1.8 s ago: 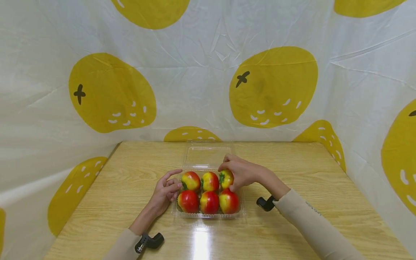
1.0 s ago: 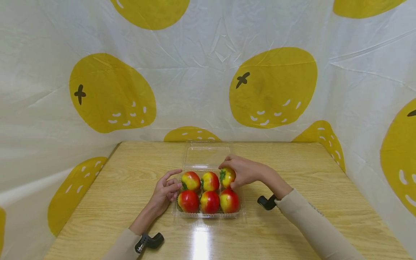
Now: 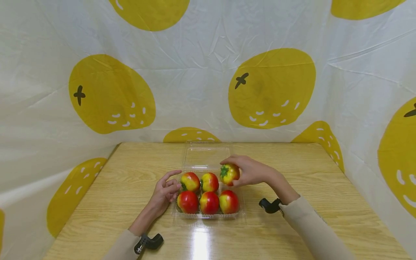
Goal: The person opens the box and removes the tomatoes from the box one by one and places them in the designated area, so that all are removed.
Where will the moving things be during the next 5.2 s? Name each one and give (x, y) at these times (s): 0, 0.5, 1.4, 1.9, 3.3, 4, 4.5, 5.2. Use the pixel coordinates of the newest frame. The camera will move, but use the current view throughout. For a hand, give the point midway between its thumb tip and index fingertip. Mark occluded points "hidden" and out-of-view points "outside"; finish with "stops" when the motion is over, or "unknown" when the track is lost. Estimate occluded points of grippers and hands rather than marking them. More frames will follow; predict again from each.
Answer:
red and yellow tomato: (229, 174) (233, 171) (243, 166) (249, 163) (265, 155) (264, 158) (262, 162) (261, 163)
right hand: (230, 175) (235, 171) (247, 165) (253, 162) (269, 153) (270, 155) (269, 159) (267, 160)

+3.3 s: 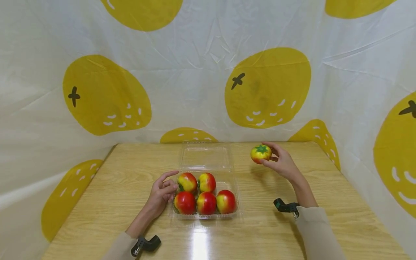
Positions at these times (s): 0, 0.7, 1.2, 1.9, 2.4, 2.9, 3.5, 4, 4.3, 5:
red and yellow tomato: (261, 154) (261, 158) (259, 161) stops

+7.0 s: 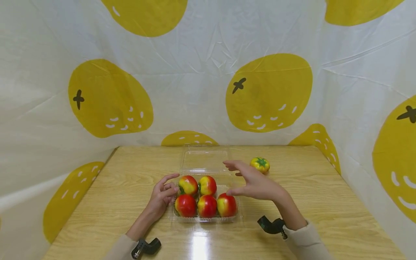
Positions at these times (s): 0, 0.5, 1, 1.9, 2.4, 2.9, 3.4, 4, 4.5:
red and yellow tomato: (227, 205) (227, 205) (227, 205) (227, 205) (227, 204) (228, 202) (230, 199) (232, 194) (235, 187)
right hand: (229, 178) (225, 197) (225, 204) (226, 208) (227, 208) (228, 206) (230, 204) (232, 198) (235, 190)

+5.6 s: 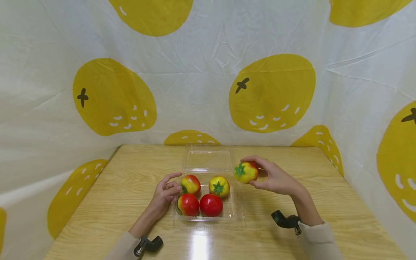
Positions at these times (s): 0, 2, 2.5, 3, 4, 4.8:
red and yellow tomato: (246, 172) (270, 157) (276, 156) (281, 156) (285, 161) (283, 166)
right hand: (249, 174) (274, 158) (280, 156) (285, 154) (290, 159) (291, 164)

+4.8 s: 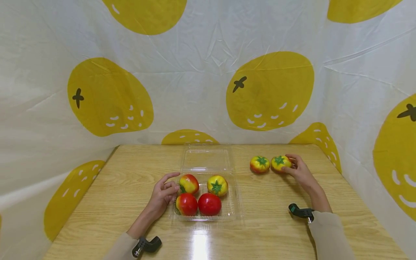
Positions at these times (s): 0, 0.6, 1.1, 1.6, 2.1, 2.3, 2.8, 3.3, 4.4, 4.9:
right hand: (289, 161) (290, 160) (291, 161) (292, 161) (291, 161) (291, 161) (290, 162) (291, 161) (291, 149) (284, 147)

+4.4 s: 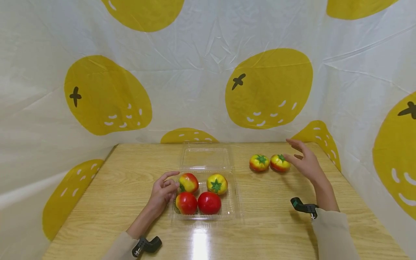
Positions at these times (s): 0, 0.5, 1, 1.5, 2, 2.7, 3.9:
right hand: (291, 147) (284, 145) (276, 147) (268, 150) (257, 154) (237, 167) (223, 183)

